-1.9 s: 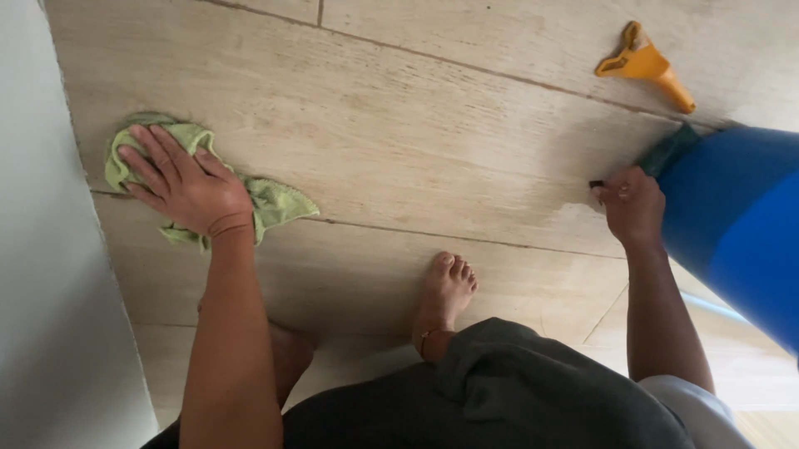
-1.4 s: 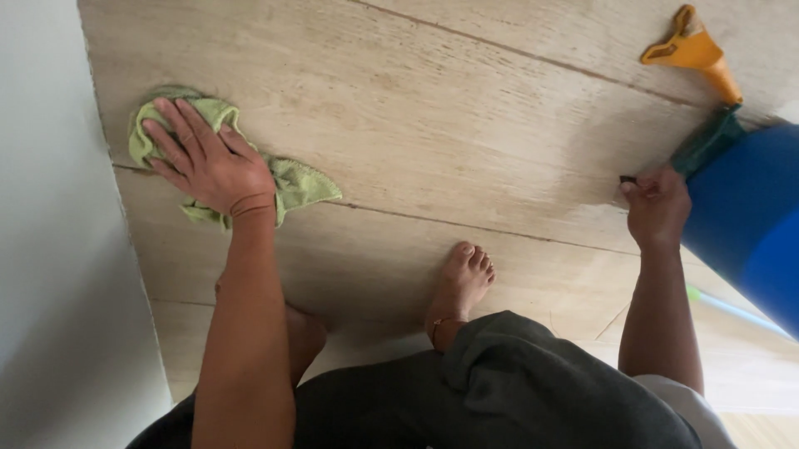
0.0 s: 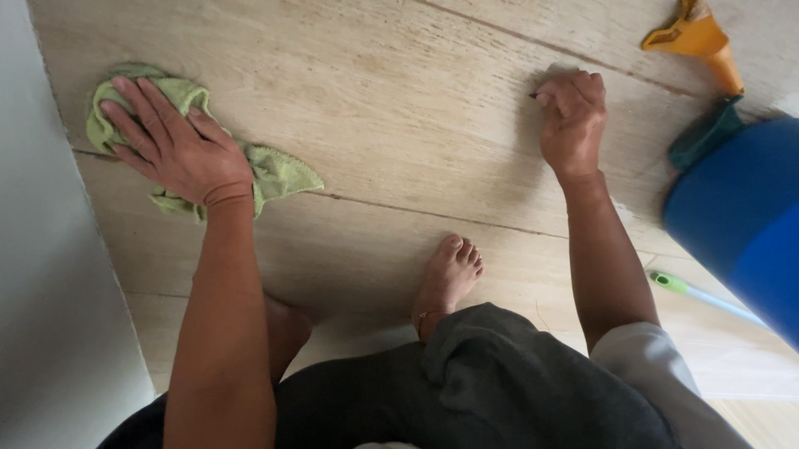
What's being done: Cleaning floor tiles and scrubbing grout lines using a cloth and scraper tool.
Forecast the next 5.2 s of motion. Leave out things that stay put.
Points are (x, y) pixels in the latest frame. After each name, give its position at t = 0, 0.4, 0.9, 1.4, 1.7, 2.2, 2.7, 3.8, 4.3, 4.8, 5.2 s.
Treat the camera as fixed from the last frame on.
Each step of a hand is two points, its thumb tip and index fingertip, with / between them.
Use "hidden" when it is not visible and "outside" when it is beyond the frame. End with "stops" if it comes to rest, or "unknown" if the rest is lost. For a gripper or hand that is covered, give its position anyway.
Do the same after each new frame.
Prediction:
small dark scraper blade: (534, 95) (542, 75) (538, 78) (539, 80) (536, 83) (532, 81) (534, 85) (532, 79) (528, 75) (520, 81) (521, 77)
right hand: (552, 97)/(543, 98) (559, 81)/(550, 75) (561, 81)/(546, 84) (562, 84)/(549, 85) (561, 88)/(546, 87) (558, 85)/(544, 86) (564, 90)/(545, 93) (550, 83)/(540, 86) (553, 83)/(537, 81) (547, 90)/(530, 86) (542, 82)/(530, 82)

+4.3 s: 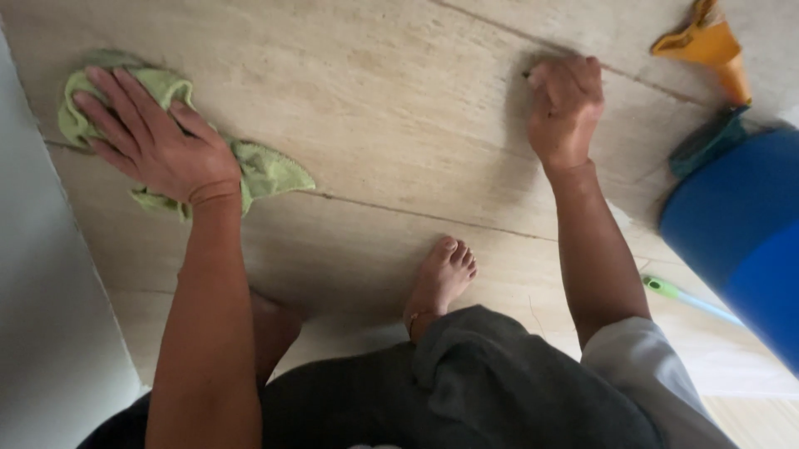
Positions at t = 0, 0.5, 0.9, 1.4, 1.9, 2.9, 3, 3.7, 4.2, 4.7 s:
light green cloth: (156, 132) (156, 133) (155, 133) (154, 134) (153, 131) (213, 122) (302, 94) (165, 133) stops
small dark scraper blade: (527, 74) (519, 80) (519, 76) (509, 78) (511, 80) (581, 57) (644, 51) (520, 78) (508, 75) (508, 75)
left hand: (170, 106)/(119, 73) (169, 105)/(117, 73) (171, 106)/(119, 74) (169, 105)/(116, 76) (169, 105)/(116, 73) (240, 104)/(194, 69) (351, 90)/(332, 33) (197, 101)/(145, 56) (172, 105)/(119, 75) (173, 105)/(121, 73)
right hand: (552, 83)/(536, 81) (546, 90)/(529, 85) (541, 82)/(529, 81) (536, 88)/(519, 84) (527, 81)/(519, 81) (596, 69)/(597, 59) (649, 63)/(657, 53) (532, 77)/(535, 76) (520, 76)/(521, 74) (522, 76)/(519, 80)

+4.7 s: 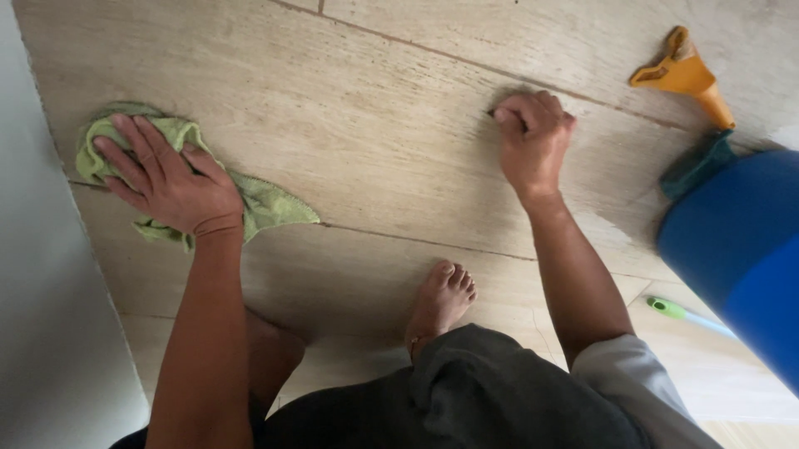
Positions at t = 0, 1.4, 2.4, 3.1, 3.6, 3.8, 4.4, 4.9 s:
light green cloth: (170, 173) (356, 130) (210, 187) stops
small dark scraper blade: (492, 112) (623, 104) (492, 124) (494, 119) (488, 116) (485, 117) (485, 136) (484, 141)
left hand: (181, 144)/(135, 117) (404, 126)/(403, 79) (229, 168)/(196, 130) stops
right hand: (504, 113)/(502, 116) (630, 106)/(633, 116) (510, 125)/(499, 128) (514, 130)/(501, 127) (505, 124)/(498, 125) (509, 128)/(494, 127) (510, 138)/(498, 132) (505, 147)/(493, 147)

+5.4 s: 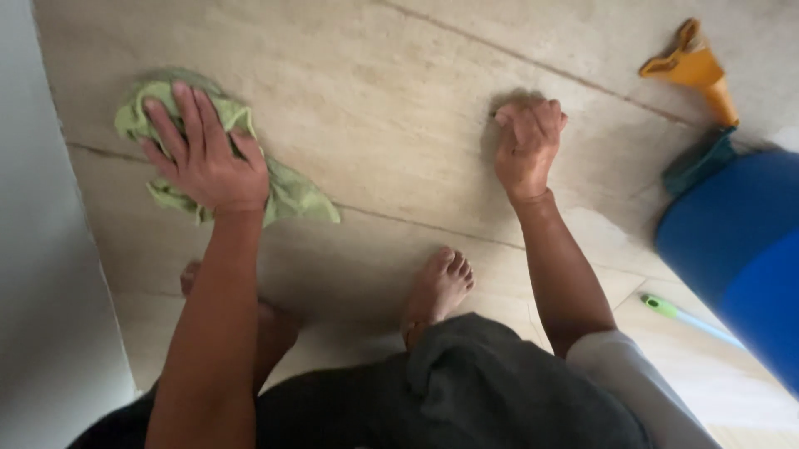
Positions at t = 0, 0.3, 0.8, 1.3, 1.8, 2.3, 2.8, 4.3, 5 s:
light green cloth: (205, 147) (205, 144) (205, 146) (429, 136) (310, 93) (257, 85) (321, 152) (55, 29) (54, 23)
small dark scraper blade: (493, 115) (493, 113) (492, 119) (689, 84) (700, 93) (684, 156) (494, 213) (417, 157) (416, 164)
left hand: (225, 131)/(194, 89) (225, 130)/(193, 88) (227, 130)/(193, 88) (480, 150)/(494, 111) (349, 115)/(362, 60) (322, 141)/(346, 108) (345, 200)/(388, 191) (138, 51)/(146, 3) (138, 50)/(148, 5)
right hand: (513, 123)/(501, 122) (513, 121)/(500, 120) (516, 124)/(502, 120) (699, 87)/(693, 105) (701, 104)/(721, 96) (700, 151)/(708, 157) (497, 217)/(494, 227) (420, 169)/(424, 163) (421, 179)/(421, 172)

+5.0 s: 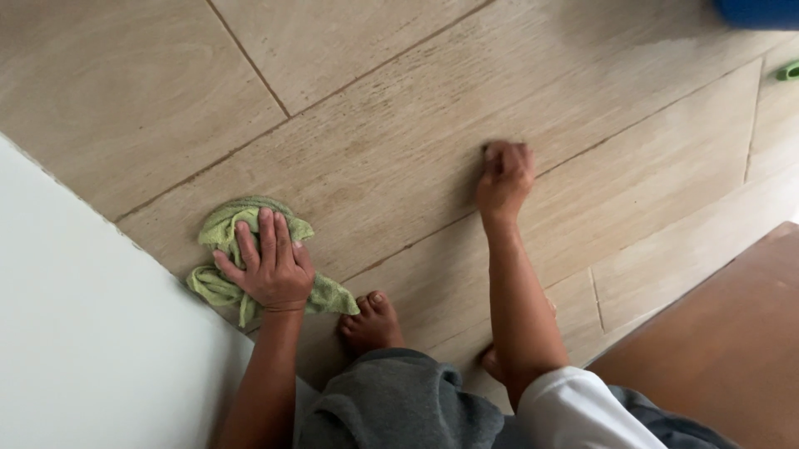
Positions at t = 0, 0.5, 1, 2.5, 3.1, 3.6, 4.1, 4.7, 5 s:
light green cloth: (256, 262) (258, 262) (258, 262) (212, 268) stops
small dark scraper blade: (486, 148) (474, 144) (460, 148) (420, 147) (405, 165) (392, 171) (474, 57) (452, 53) (457, 49)
left hand: (290, 240)/(275, 213) (291, 239)/(276, 213) (293, 238)/(279, 213) (235, 234)/(202, 210) stops
right hand: (498, 155)/(494, 152) (484, 148)/(482, 146) (473, 154)/(468, 148) (432, 149)/(428, 149) (417, 169)/(412, 169) (403, 173)/(402, 172) (485, 58)/(482, 63) (465, 53)/(463, 55) (476, 54)/(466, 52)

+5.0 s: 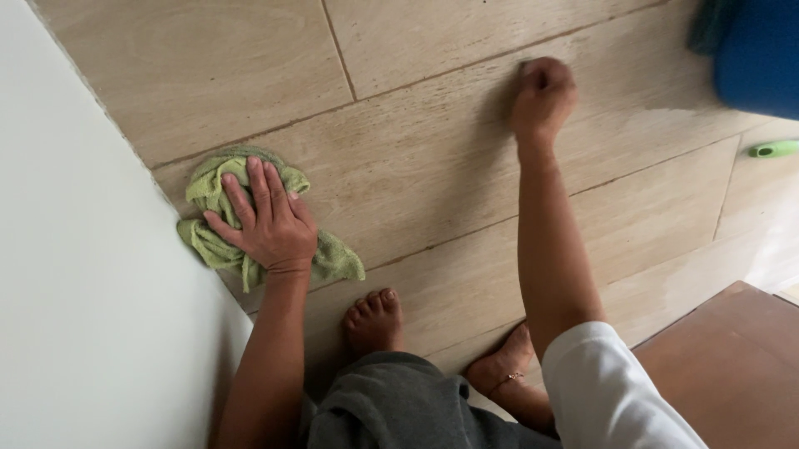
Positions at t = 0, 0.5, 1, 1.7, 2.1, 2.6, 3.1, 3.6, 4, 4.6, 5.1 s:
light green cloth: (252, 217) (253, 216) (254, 215) (252, 213) (311, 176) (553, 67) (267, 208) (238, 218) (232, 216) (235, 217) (430, 84)
small dark scraper blade: (524, 65) (533, 58) (544, 53) (534, 52) (642, 120) (709, 166) (617, 85) (484, 40) (490, 37) (474, 39) (696, 79)
left hand: (285, 193)/(264, 162) (285, 190)/(264, 159) (286, 190)/(264, 158) (284, 187)/(262, 155) (368, 149)/(352, 111) (592, 70)/(630, 35) (290, 168)/(250, 134) (260, 185)/(226, 154) (255, 185)/(224, 155) (257, 187)/(225, 156) (497, 83)/(505, 38)
right hand: (539, 73)/(532, 68) (540, 67)/(531, 63) (551, 69)/(542, 64) (548, 57)/(543, 58) (646, 119)/(645, 134) (716, 167)/(715, 172) (621, 87)/(620, 90) (494, 40)/(494, 40) (497, 49)/(489, 43) (494, 44)/(488, 41) (703, 81)/(708, 82)

